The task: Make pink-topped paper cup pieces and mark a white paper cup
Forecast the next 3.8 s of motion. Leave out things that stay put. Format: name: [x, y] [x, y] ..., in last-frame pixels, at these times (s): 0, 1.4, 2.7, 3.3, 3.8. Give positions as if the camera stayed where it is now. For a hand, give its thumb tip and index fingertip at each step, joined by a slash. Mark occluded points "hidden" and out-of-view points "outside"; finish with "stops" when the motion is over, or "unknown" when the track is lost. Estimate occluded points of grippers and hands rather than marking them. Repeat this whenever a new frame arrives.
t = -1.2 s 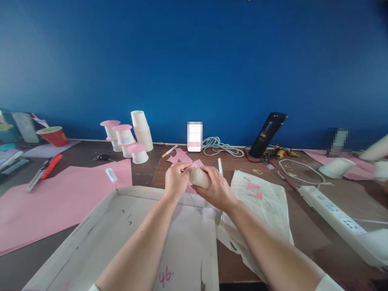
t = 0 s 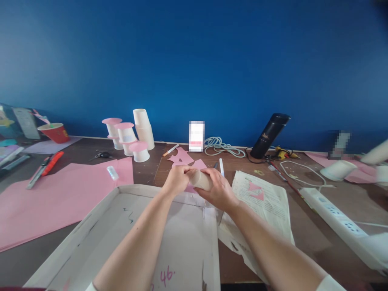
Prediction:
left hand: [196, 170]/[198, 174] [193, 165]/[193, 166] [196, 171]/[198, 172] stops

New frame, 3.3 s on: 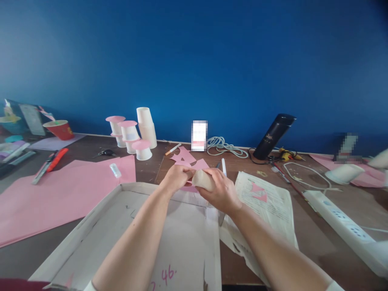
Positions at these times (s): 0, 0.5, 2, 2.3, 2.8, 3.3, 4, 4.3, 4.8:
white paper cup: [203, 180] [204, 179] [207, 174] [207, 175] [206, 176] [207, 179] [214, 174] [212, 173] [211, 171]
left hand: [200, 171]/[200, 173] [200, 169]/[199, 172] [198, 164]/[199, 165] [197, 163]/[198, 167] [199, 167]/[198, 168] [200, 166]/[199, 168] [202, 165]/[206, 164] [198, 161]/[200, 160] [193, 162]/[192, 162]
right hand: [200, 184]/[202, 172] [200, 184]/[204, 170] [204, 180]/[207, 167] [204, 179]/[207, 168] [202, 181]/[205, 169] [206, 177]/[205, 169] [215, 172]/[212, 163] [209, 176]/[213, 163] [208, 175]/[212, 159]

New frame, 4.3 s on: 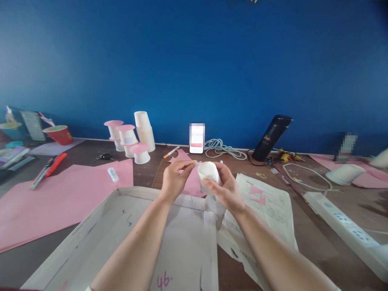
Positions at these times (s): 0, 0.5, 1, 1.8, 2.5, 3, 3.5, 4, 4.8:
white paper cup: [209, 176] [208, 174] [197, 175] [195, 179] [193, 178] [192, 182] stops
left hand: [194, 164]/[196, 163] [190, 165]/[189, 165] [183, 173]/[183, 173] [176, 173]/[177, 169] [182, 178]/[187, 179] [178, 175]/[182, 172] [168, 169]/[170, 164] [171, 167]/[170, 163] [174, 170]/[172, 166]
right hand: [205, 179]/[210, 165] [205, 178]/[209, 162] [194, 179]/[198, 167] [190, 190]/[198, 165] [189, 189]/[193, 177] [196, 185]/[201, 167] [216, 172]/[214, 173] [212, 175]/[210, 177] [213, 175]/[210, 177]

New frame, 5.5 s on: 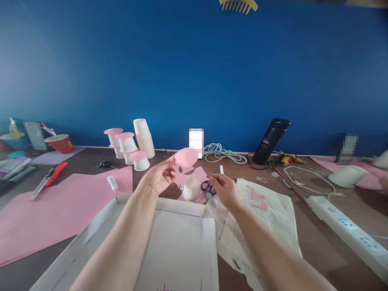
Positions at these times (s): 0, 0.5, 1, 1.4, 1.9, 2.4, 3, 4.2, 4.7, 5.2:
pink paper circle: [186, 158] [195, 175] [203, 170] [202, 172] [200, 173] [197, 174] [191, 174] [188, 170] stops
left hand: [174, 161]/[173, 159] [186, 171]/[184, 169] [187, 171]/[191, 171] [188, 175]/[193, 173] [189, 176]/[192, 175] [183, 167]/[185, 175] [184, 168]/[181, 174] [183, 170]/[181, 175] stops
right hand: [210, 177]/[207, 178] [208, 171]/[207, 182] [212, 170]/[214, 175] [211, 171]/[213, 176] [209, 172]/[213, 177] [207, 172]/[211, 178] [206, 170]/[205, 176] [191, 185]/[198, 166] [191, 185]/[195, 165] [191, 185]/[195, 165]

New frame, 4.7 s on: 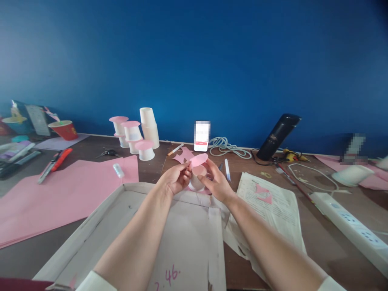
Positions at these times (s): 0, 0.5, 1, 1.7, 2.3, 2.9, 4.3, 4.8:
pink paper circle: [199, 160] [199, 160] [199, 160] [198, 161] [199, 170] [200, 173] stops
left hand: [190, 161]/[189, 166] [191, 162]/[189, 166] [191, 162]/[190, 166] [190, 162]/[189, 166] [192, 167]/[189, 172] [195, 169]/[189, 172] [197, 164]/[189, 171] [198, 164]/[190, 171]
right hand: [199, 175]/[203, 156] [199, 175]/[203, 156] [199, 175]/[203, 158] [211, 164]/[209, 162] [207, 166]/[211, 175] [207, 168]/[212, 176] [209, 168]/[211, 177] [208, 163]/[213, 172]

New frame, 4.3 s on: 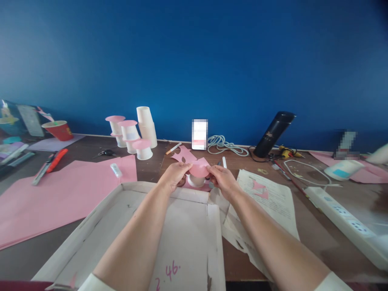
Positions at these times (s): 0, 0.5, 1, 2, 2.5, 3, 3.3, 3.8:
right hand: [207, 166]/[209, 174] [206, 161]/[210, 169] [207, 159]/[206, 165] [199, 160]/[201, 163] [200, 156]/[200, 162] [196, 160]/[198, 163] [200, 155]/[199, 162] [204, 157]/[204, 167]

